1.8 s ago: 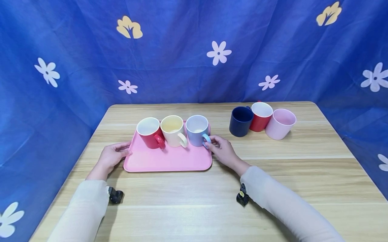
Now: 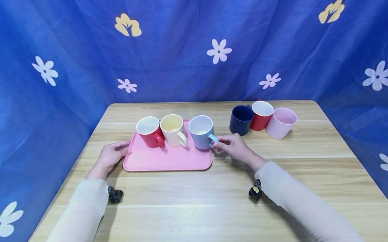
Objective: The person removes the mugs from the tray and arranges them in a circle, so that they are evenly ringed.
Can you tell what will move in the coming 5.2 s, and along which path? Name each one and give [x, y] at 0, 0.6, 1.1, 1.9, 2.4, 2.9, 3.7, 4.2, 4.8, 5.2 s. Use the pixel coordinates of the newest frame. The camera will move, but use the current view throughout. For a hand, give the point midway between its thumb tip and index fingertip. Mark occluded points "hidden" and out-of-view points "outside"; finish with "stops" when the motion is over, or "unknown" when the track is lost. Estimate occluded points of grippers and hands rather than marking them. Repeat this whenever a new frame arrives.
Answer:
light blue mug: [201, 132] [215, 140] [234, 142] [266, 143] [277, 142] [283, 141] [286, 142] stops
right hand: [203, 143] [219, 150] [240, 154] [272, 157] [283, 156] [289, 157] [293, 156] [294, 154] [299, 151] [305, 132]

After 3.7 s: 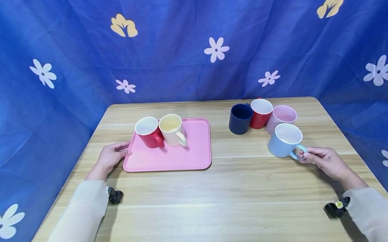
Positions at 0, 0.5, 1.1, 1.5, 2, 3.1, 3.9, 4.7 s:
right hand: [293, 155] [294, 152] [299, 150] [305, 130] [276, 119] [204, 131] [176, 137] [169, 140]

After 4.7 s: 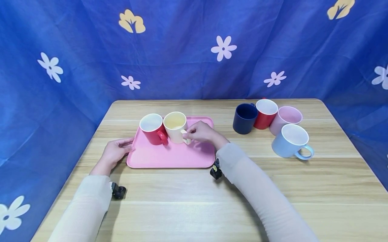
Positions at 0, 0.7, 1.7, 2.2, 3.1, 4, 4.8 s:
cream mug: [176, 127] [176, 127] [184, 133] [197, 132] [224, 136] [251, 142] [267, 146]
right hand: [174, 138] [173, 138] [183, 143] [197, 143] [224, 148] [252, 155] [269, 162]

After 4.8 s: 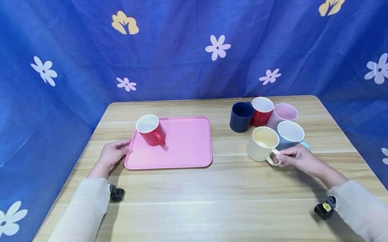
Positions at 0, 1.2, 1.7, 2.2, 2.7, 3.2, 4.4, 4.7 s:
right hand: [266, 159] [271, 161] [275, 160] [277, 151] [252, 139] [220, 130] [170, 137] [161, 139]

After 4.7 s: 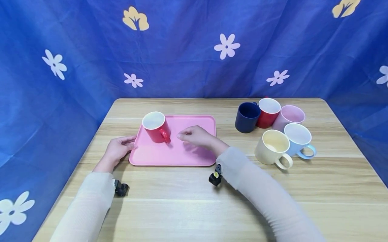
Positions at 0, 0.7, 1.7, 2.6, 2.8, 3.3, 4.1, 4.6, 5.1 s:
red mug with white inside: [156, 127] [156, 127] [155, 127] [167, 123] [173, 123] [191, 125] [216, 129] [231, 132] [241, 134]
right hand: [167, 136] [154, 138] [151, 140] [159, 135] [164, 135] [182, 138] [208, 144] [222, 147] [229, 147]

